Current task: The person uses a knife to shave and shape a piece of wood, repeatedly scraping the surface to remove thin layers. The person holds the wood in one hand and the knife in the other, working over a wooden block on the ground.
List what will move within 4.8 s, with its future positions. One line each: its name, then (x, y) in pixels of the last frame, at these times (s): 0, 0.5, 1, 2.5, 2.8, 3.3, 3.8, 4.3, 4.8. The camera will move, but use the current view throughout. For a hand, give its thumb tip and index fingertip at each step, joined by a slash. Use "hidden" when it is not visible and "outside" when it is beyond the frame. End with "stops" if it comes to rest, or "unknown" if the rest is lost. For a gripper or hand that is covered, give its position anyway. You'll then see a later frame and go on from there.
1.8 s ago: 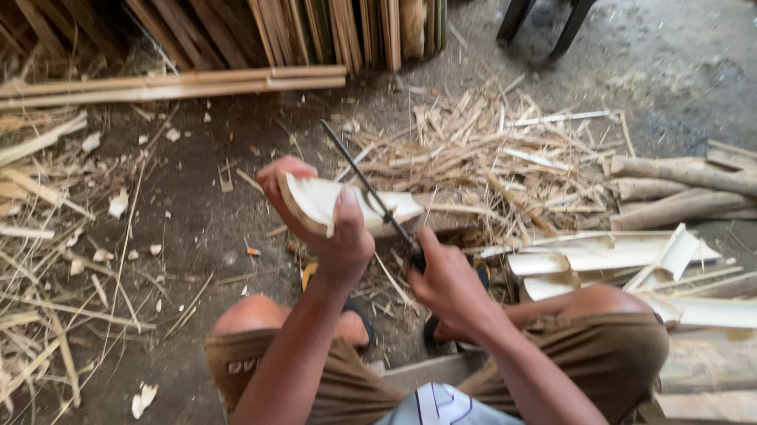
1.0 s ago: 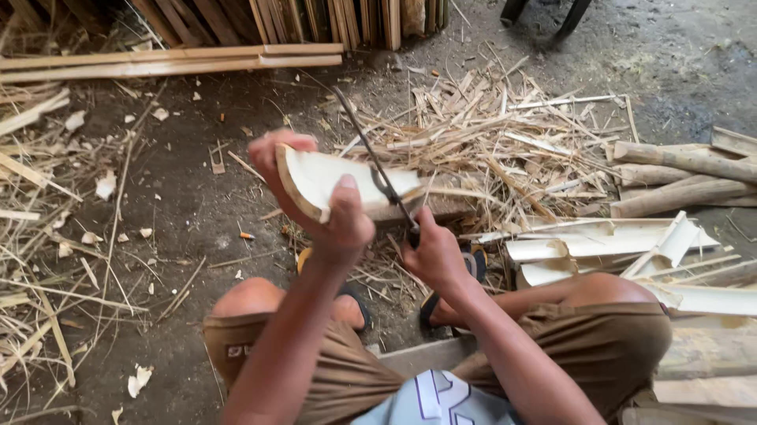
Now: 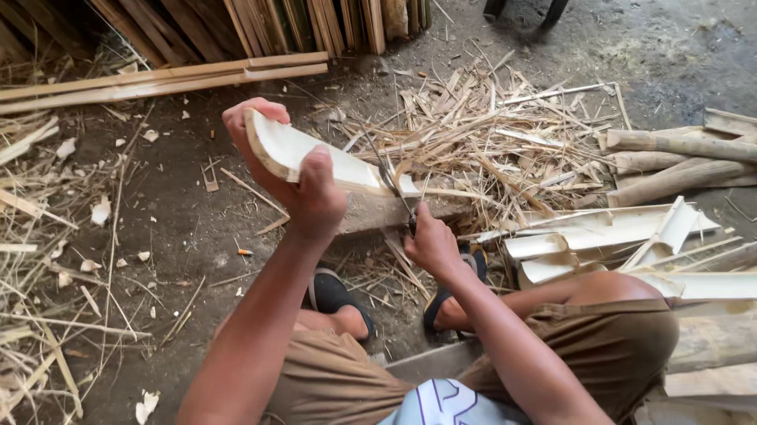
split bamboo piece: (325, 159) (276, 119) (268, 99) (261, 145) (263, 152) (318, 229) (323, 260) (318, 240) (306, 231)
long knife with black handle: (388, 175) (323, 139) (340, 147) (395, 204) (396, 204) (302, 206) (337, 210) (278, 219) (362, 220)
left hand: (314, 152)/(281, 131) (276, 114)/(240, 81) (264, 96)/(233, 60) (219, 123)/(195, 100) (218, 117)/(204, 96) (298, 258)/(266, 229) (297, 306)/(260, 282) (282, 280)/(243, 253) (276, 258)/(236, 233)
right hand: (407, 235)/(417, 214) (363, 230)/(377, 212) (374, 224)/(385, 212) (404, 244)/(413, 230) (411, 249)/(419, 236) (368, 278)/(378, 260) (371, 286)/(378, 264) (358, 295)/(363, 271) (373, 259)/(382, 235)

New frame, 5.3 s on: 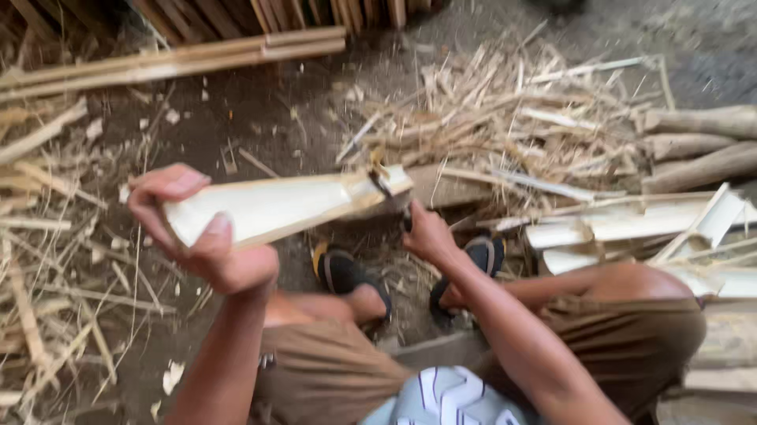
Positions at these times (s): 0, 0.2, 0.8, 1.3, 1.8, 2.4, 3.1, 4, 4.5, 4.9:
split bamboo piece: (284, 203) (284, 198) (250, 127) (283, 153) (305, 179) (289, 167) (273, 149) (290, 144) (274, 146) (269, 140)
long knife with black handle: (390, 196) (326, 179) (418, 184) (415, 170) (378, 161) (392, 160) (375, 158) (328, 139) (350, 145) (375, 150)
left hand: (221, 219)/(190, 188) (226, 206)/(194, 175) (112, 87)/(164, 64) (151, 121)/(243, 115) (207, 164)/(282, 163) (172, 140)/(257, 143) (124, 120)/(222, 123) (178, 130)/(259, 102) (151, 130)/(233, 108) (137, 125)/(217, 102)
right hand: (403, 232)/(409, 210) (380, 245)/(387, 221) (426, 225)/(439, 214) (430, 213)/(448, 217) (408, 222)/(417, 259) (407, 200)/(416, 239) (412, 209)/(420, 230) (390, 229)/(395, 235) (386, 209)/(391, 234) (394, 197)/(399, 213)

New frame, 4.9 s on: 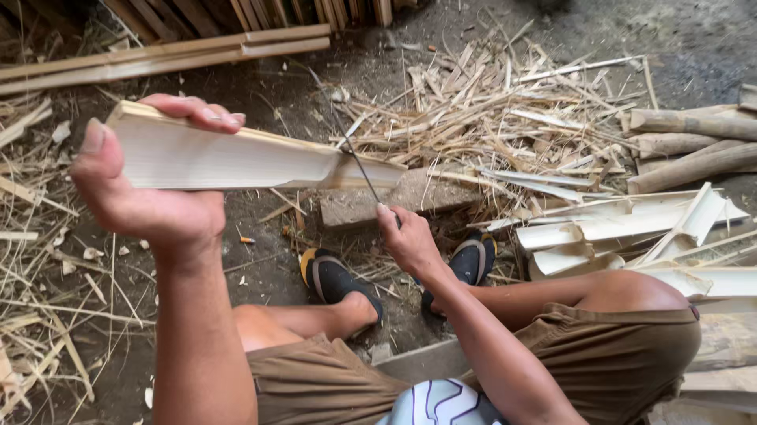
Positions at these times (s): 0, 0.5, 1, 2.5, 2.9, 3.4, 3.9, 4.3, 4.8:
split bamboo piece: (246, 159) (234, 153) (223, 161) (259, 159) (262, 154) (255, 161) (251, 155) (262, 134) (245, 134)
long knife with black handle: (358, 162) (416, 185) (385, 188) (333, 189) (357, 189) (403, 199) (412, 197) (336, 159) (380, 180)
left hand: (103, 151)/(190, 123) (67, 122)/(157, 101) (46, 139)/(111, 101) (236, 148)/(204, 115) (228, 149)/(195, 111) (220, 142)/(189, 102) (224, 124)/(180, 99) (279, 147)/(208, 97) (234, 101)/(162, 67)
right hand: (379, 209)/(385, 223) (422, 200)/(428, 232) (396, 209)/(399, 225) (377, 243)/(385, 261) (382, 231)/(389, 242) (412, 224)/(418, 242) (420, 218)/(425, 247) (386, 240)/(392, 273) (398, 223)/(406, 257)

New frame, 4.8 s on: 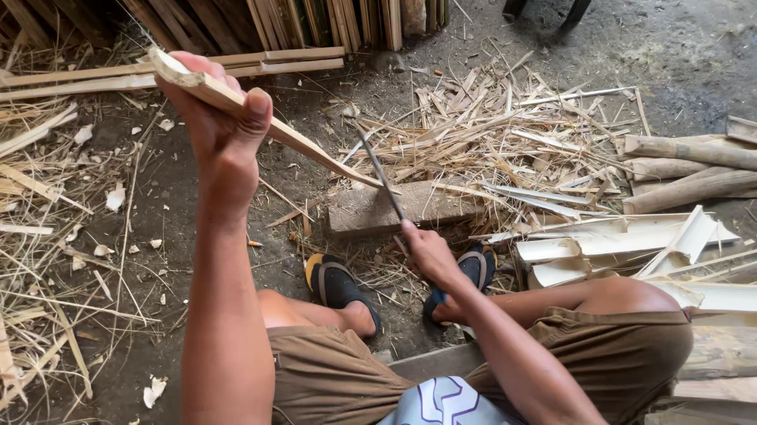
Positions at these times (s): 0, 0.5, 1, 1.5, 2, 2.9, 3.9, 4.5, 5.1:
split bamboo piece: (272, 128) (265, 118) (288, 119) (287, 121) (260, 142) (288, 130) (266, 110) (229, 125) (231, 194)
long knife with black handle: (384, 183) (352, 178) (352, 165) (397, 205) (402, 210) (345, 160) (403, 201) (406, 206) (382, 175)
left hand: (267, 98)/(205, 66) (255, 85)/(196, 50) (277, 103)/(225, 65) (272, 112)/(235, 76) (251, 127)/(213, 93) (306, 112)/(232, 70) (219, 38)/(184, 25) (322, 148)/(319, 140) (293, 176)/(277, 170)
right hand: (401, 224)/(406, 257) (384, 229)/(393, 256) (397, 228)/(400, 251) (412, 229)/(418, 250) (419, 237)/(422, 261) (395, 231)/(396, 259) (413, 224)/(420, 249) (415, 240)/(420, 254) (390, 230)/(398, 220)

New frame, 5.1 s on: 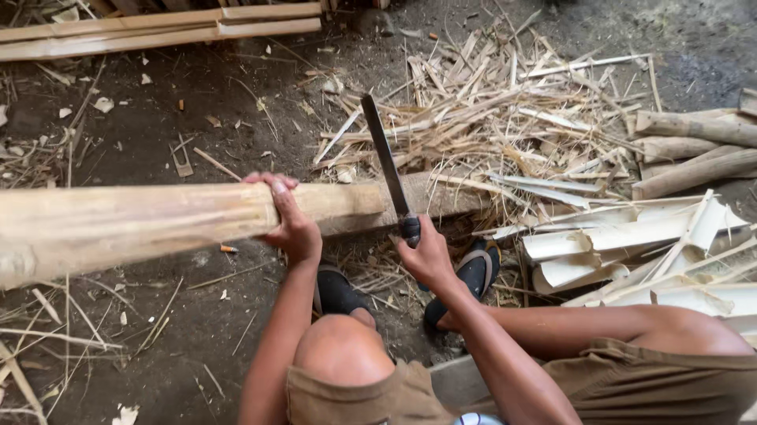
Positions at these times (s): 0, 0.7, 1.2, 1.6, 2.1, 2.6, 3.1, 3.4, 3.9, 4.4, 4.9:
split bamboo piece: (201, 216) (205, 207) (205, 208) (202, 201) (207, 207) (211, 180) (212, 182) (209, 213) (269, 248) (272, 243) (259, 109)
long knife with black handle: (389, 171) (418, 120) (389, 136) (383, 180) (388, 179) (387, 168) (399, 176) (397, 161) (402, 188) (398, 188) (366, 167)
left hand: (283, 186)/(261, 178) (312, 180)/(291, 167) (315, 180)/(290, 165) (320, 176)/(298, 160) (320, 172)/(300, 159) (331, 170)/(310, 152) (332, 177)/(304, 157) (313, 182)/(283, 165) (271, 241)/(277, 238) (299, 236)/(294, 202) (302, 151)/(283, 114)
right hand: (400, 238)/(408, 226) (405, 212)/(421, 218) (403, 218)/(414, 217) (395, 231)/(407, 229) (400, 229)/(405, 221) (403, 230)/(407, 223) (407, 234)/(416, 227) (408, 232)/(417, 224) (407, 244)/(414, 240) (400, 243)/(408, 244) (387, 242)/(398, 232)

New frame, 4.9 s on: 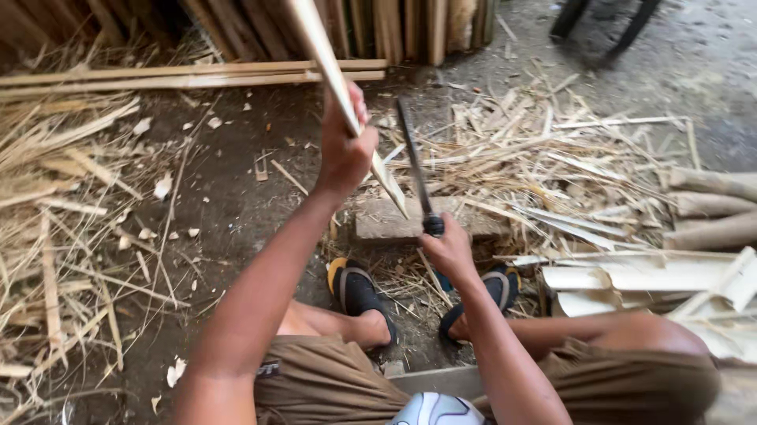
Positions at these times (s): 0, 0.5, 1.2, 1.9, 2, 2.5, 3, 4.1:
split bamboo piece: (345, 100) (352, 182) (335, 182) (322, 170) (318, 165) (307, 158) (313, 165) (330, 177)
long knife with black handle: (416, 169) (409, 196) (398, 197) (409, 191) (408, 191) (414, 185) (433, 197) (345, 162)
left hand: (368, 135)/(360, 104) (376, 173)/(343, 152) (355, 178)/(321, 152) (350, 171)/(318, 141) (342, 168)/(307, 131) (336, 162)/(307, 124) (344, 175)/(311, 137) (351, 185)/(326, 143)
right hand: (424, 233)/(435, 228) (429, 275)/(439, 267) (416, 271)/(423, 259) (424, 253)/(430, 240) (420, 252)/(425, 239) (423, 249)/(430, 242) (438, 255)/(444, 255) (409, 254)/(410, 232)

